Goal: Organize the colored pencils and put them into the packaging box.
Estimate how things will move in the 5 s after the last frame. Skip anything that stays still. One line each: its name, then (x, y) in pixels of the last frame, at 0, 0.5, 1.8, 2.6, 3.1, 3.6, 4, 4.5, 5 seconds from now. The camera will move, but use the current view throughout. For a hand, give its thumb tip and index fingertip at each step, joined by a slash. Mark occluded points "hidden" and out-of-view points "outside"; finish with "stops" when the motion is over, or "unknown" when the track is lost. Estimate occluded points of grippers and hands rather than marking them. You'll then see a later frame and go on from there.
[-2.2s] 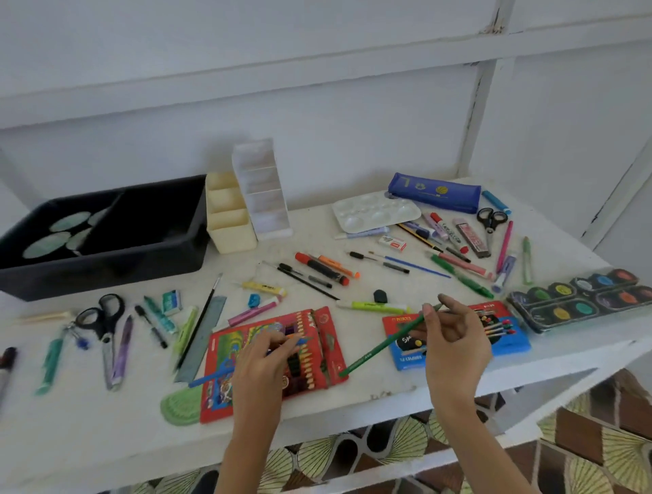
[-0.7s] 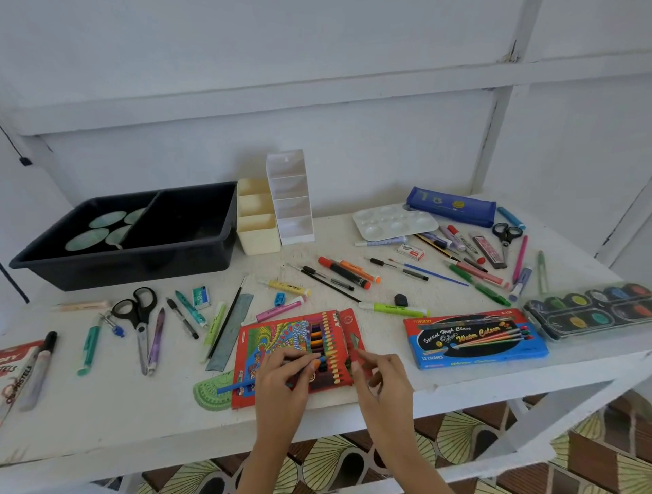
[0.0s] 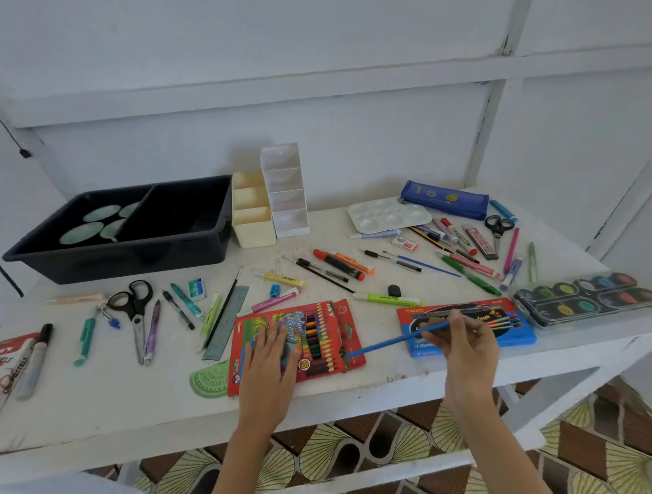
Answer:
pink colored pencil: (510, 251) (510, 251) (510, 251) (510, 251) (513, 249) (480, 222) (429, 289) (394, 335) (372, 354)
left hand: (300, 342)/(281, 316) (301, 353)/(281, 317) (340, 318)/(332, 288) (457, 268)/(437, 247) (458, 267)/(435, 247) (446, 258)/(446, 251) (353, 296)/(351, 278) (284, 333)/(276, 313) (292, 341)/(280, 312)
right hand: (456, 311)/(454, 318) (433, 322)/(430, 328) (380, 339)/(373, 320) (517, 252)/(502, 252) (504, 259)/(496, 263) (489, 221)/(490, 212) (460, 257)/(471, 242) (424, 308)/(440, 297) (406, 337)/(425, 330)

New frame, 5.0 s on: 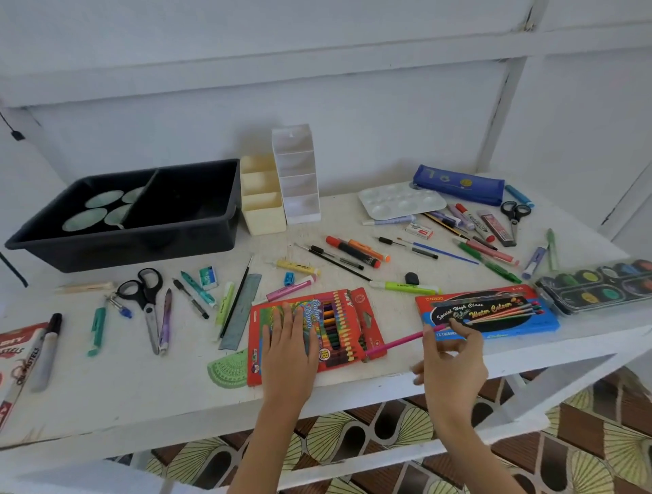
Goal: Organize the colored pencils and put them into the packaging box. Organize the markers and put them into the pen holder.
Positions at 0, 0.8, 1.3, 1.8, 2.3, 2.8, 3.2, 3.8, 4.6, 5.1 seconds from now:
red colored pencil box: (315, 335) (315, 335) (323, 340) (335, 303) (331, 294) (200, 315) (36, 378) outside outside outside
left hand: (313, 331)/(296, 301) (323, 334)/(297, 299) (327, 343)/(301, 303) (313, 297)/(294, 280) (301, 314)/(297, 305) (141, 355)/(155, 346) outside outside outside (110, 336)/(92, 328)
right hand: (430, 326)/(450, 319) (366, 383)/(362, 363) (362, 342)/(384, 349) (365, 296)/(381, 284) (345, 319)/(349, 296) (234, 313)/(224, 309) (73, 364)/(73, 362) (0, 393)/(14, 379) (42, 357)/(33, 347) (159, 310)/(147, 305)

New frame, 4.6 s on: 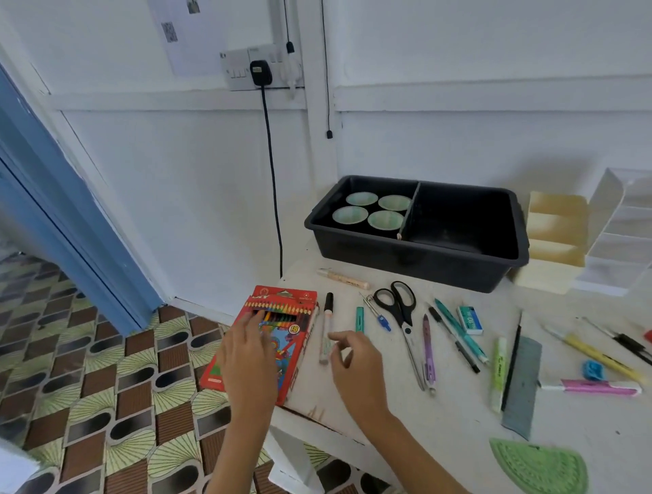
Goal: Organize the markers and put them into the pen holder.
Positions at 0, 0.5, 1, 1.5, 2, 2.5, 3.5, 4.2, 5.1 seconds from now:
red colored pencil box: (265, 341) (315, 302) stops
teal highlighter: (360, 320) (360, 320) (414, 320) (473, 299) (624, 243) outside (644, 206) outside outside
pale green highlighter: (498, 369) (498, 369) (498, 369) (529, 339) outside outside outside outside outside
left hand: (267, 337)/(260, 321) (378, 345)/(360, 328) (413, 326)/(407, 311) (460, 300)/(453, 288) (618, 237)/(627, 215) outside (638, 204)/(650, 202) (643, 207)/outside outside
right hand: (334, 344)/(328, 330) (435, 343)/(427, 333) (501, 357)/(506, 345) (515, 342)/(535, 340) outside outside outside outside outside

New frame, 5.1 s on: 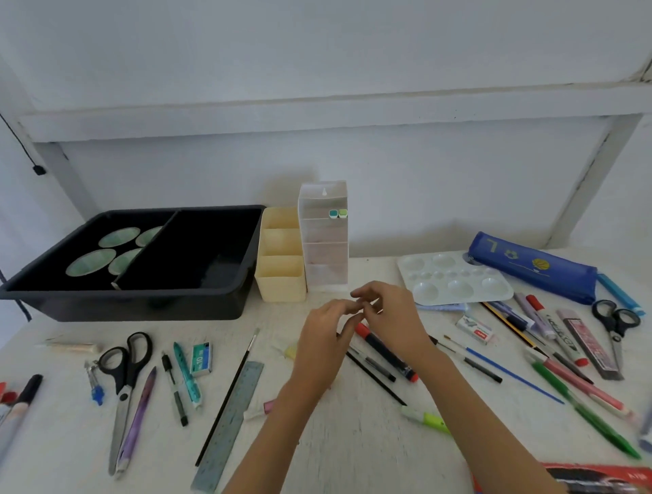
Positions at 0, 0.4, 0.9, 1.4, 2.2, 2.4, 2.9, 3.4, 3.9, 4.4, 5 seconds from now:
yellow highlighter: (288, 351) (328, 374) (299, 336) (253, 289) (261, 202) (265, 196) (304, 206) (314, 215) stops
pink highlighter: (264, 408) (279, 404) (296, 400) (292, 365) (323, 206) (323, 211) stops
orange highlighter: (402, 348) (402, 348) (402, 348) (402, 348) (402, 348) (402, 348) (402, 348) (402, 348) (402, 348) (402, 348) (428, 368)
left hand: (360, 313)/(364, 306) (327, 380)/(335, 360) (308, 339)/(308, 330) (264, 289)/(269, 278) (262, 202)/(259, 188) (268, 198)/(265, 184) (304, 212)/(311, 200) (306, 214)/(313, 209) (308, 245)/(333, 209) (402, 343)/(413, 345) (430, 355)/(439, 346)
right hand: (368, 302)/(352, 294) (365, 356)/(351, 354) (322, 381)/(313, 362) (305, 344)/(306, 336) (333, 213)/(325, 209) (331, 217)/(325, 209) (337, 219)/(328, 199) (347, 223)/(329, 195) (352, 226)/(338, 183) (430, 326)/(408, 314) (471, 379)/(451, 367)

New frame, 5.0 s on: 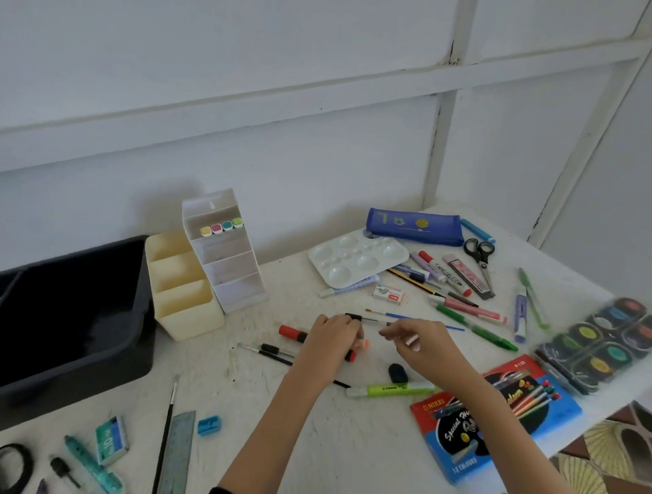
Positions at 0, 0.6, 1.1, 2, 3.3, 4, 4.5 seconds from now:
orange highlighter: (360, 344) (398, 312) (275, 271) (186, 252) (168, 246) (208, 262) (213, 264)
neon lime highlighter: (392, 390) (385, 387) (334, 310) (197, 225) (197, 234) stops
left hand: (358, 333)/(363, 321) (402, 320)/(406, 300) (276, 260)/(271, 240) (169, 210)/(180, 221) (151, 237)/(155, 228) (202, 275)/(205, 255) (212, 280)/(205, 259)
right hand: (396, 340)/(378, 336) (401, 382)/(404, 375) (339, 299)/(335, 273) (186, 230)/(184, 220) (188, 230)/(201, 239) (211, 227)/(197, 209) (232, 236)/(212, 206)

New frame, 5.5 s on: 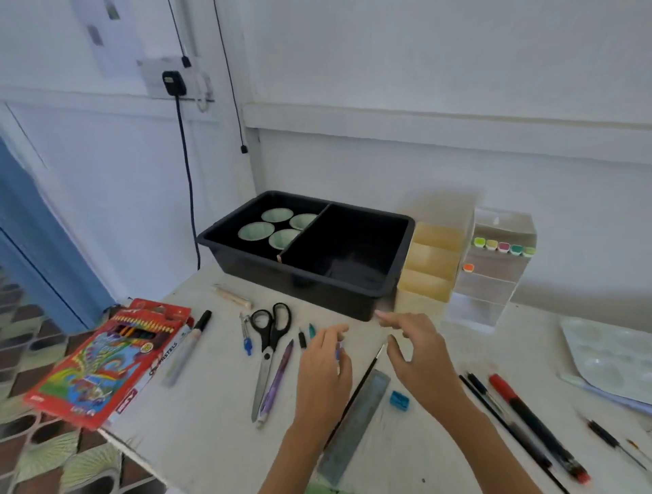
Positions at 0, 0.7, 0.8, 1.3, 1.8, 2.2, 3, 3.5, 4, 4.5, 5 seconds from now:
pale peach highlighter: (233, 297) (233, 297) (233, 297) (233, 297) (259, 280) (381, 306) (524, 281) (485, 274) stops
left hand: (342, 348)/(350, 327) (238, 387)/(246, 369) (223, 378)/(233, 356) (229, 358)/(226, 328) (235, 357)/(231, 330) (306, 294)/(314, 285) (500, 222)/(505, 218) (499, 218)/(503, 221) (503, 221)/(503, 215) (641, 346)/(648, 342) outside
right hand: (387, 338)/(374, 314) (283, 354)/(269, 347) (269, 338)/(259, 328) (248, 300)/(260, 288) (254, 280)/(259, 276) (414, 290)/(408, 277) (518, 287)/(522, 271) (469, 271)/(470, 259) (478, 293)/(493, 258) (626, 394)/(606, 374) outside

